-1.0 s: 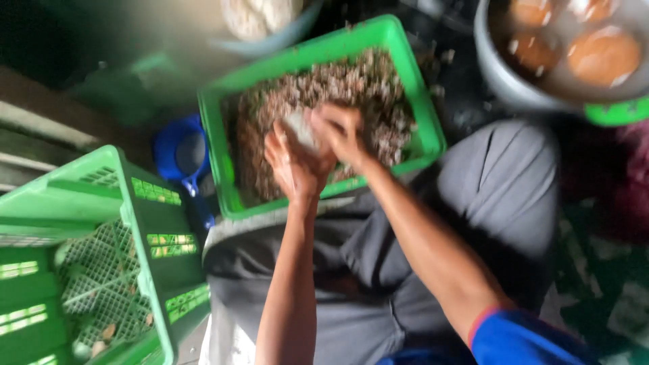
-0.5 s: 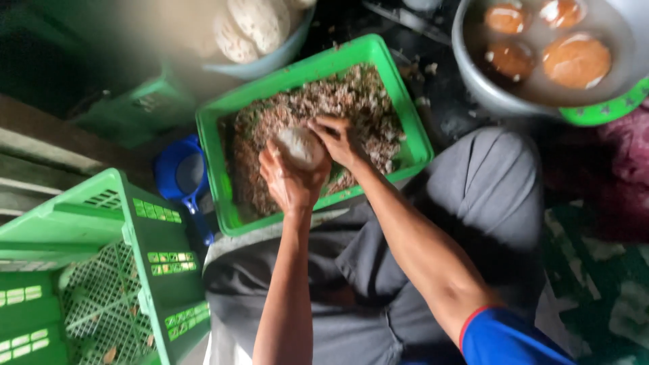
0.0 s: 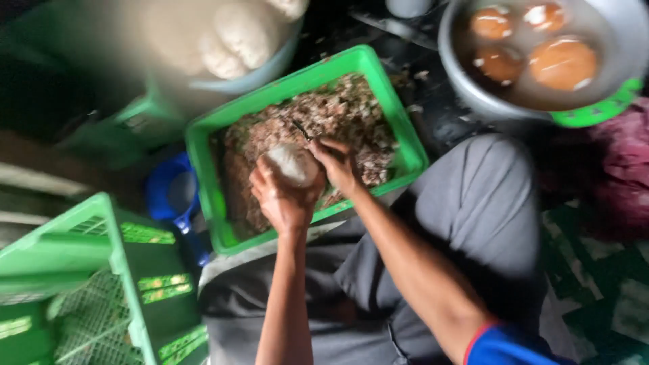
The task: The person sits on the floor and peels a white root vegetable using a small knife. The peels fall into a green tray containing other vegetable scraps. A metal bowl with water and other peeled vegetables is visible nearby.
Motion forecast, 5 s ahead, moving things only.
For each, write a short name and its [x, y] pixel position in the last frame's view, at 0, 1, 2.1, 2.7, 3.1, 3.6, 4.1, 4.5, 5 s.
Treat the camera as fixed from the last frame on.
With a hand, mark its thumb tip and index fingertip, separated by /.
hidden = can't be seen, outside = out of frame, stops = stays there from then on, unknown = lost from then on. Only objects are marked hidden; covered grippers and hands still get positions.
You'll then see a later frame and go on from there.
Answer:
round white vegetable with brown skin: [292, 166] [304, 158] [300, 148] [291, 151] [288, 148] [289, 147] [297, 158] [297, 154] [296, 144]
small dark knife: [305, 134] hidden [307, 115] [314, 121] [318, 125] [323, 130] [287, 134] [291, 119] [305, 123]
left hand: [321, 175]/[261, 147] [320, 178]/[276, 133] [319, 175]/[281, 126] [318, 163]/[276, 128] [316, 162]/[276, 135] [296, 148]/[274, 137] [320, 173]/[275, 130] [318, 169]/[274, 134] [322, 163]/[271, 134]
right hand: [310, 138]/[308, 134] [321, 127]/[317, 130] [305, 138]/[305, 137] [314, 129]/[312, 130] [287, 143]/[290, 142] [310, 136]/[309, 146] [300, 132]/[300, 135] [298, 130]/[301, 123] [292, 129]/[295, 124]

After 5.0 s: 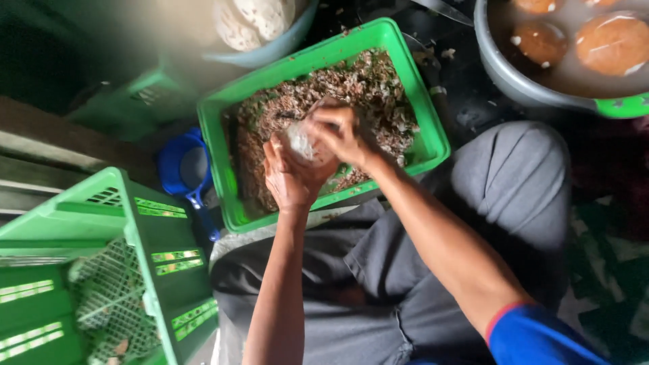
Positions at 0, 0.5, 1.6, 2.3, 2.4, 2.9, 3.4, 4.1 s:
small dark knife: [316, 123] [305, 112] [319, 113] [309, 128] [291, 139] hidden hidden hidden
left hand: [334, 164]/[281, 135] [336, 169]/[281, 141] [339, 169]/[288, 126] [328, 163]/[286, 124] [329, 161]/[289, 124] [340, 164]/[287, 126] [296, 141]/[282, 138] [324, 155]/[275, 136]
right hand: [302, 130]/[306, 124] [304, 130]/[310, 117] [317, 130]/[324, 120] [320, 136]/[319, 135] [306, 140]/[308, 134] [308, 125]/[309, 121] [308, 134]/[307, 125] [318, 141]/[321, 133]

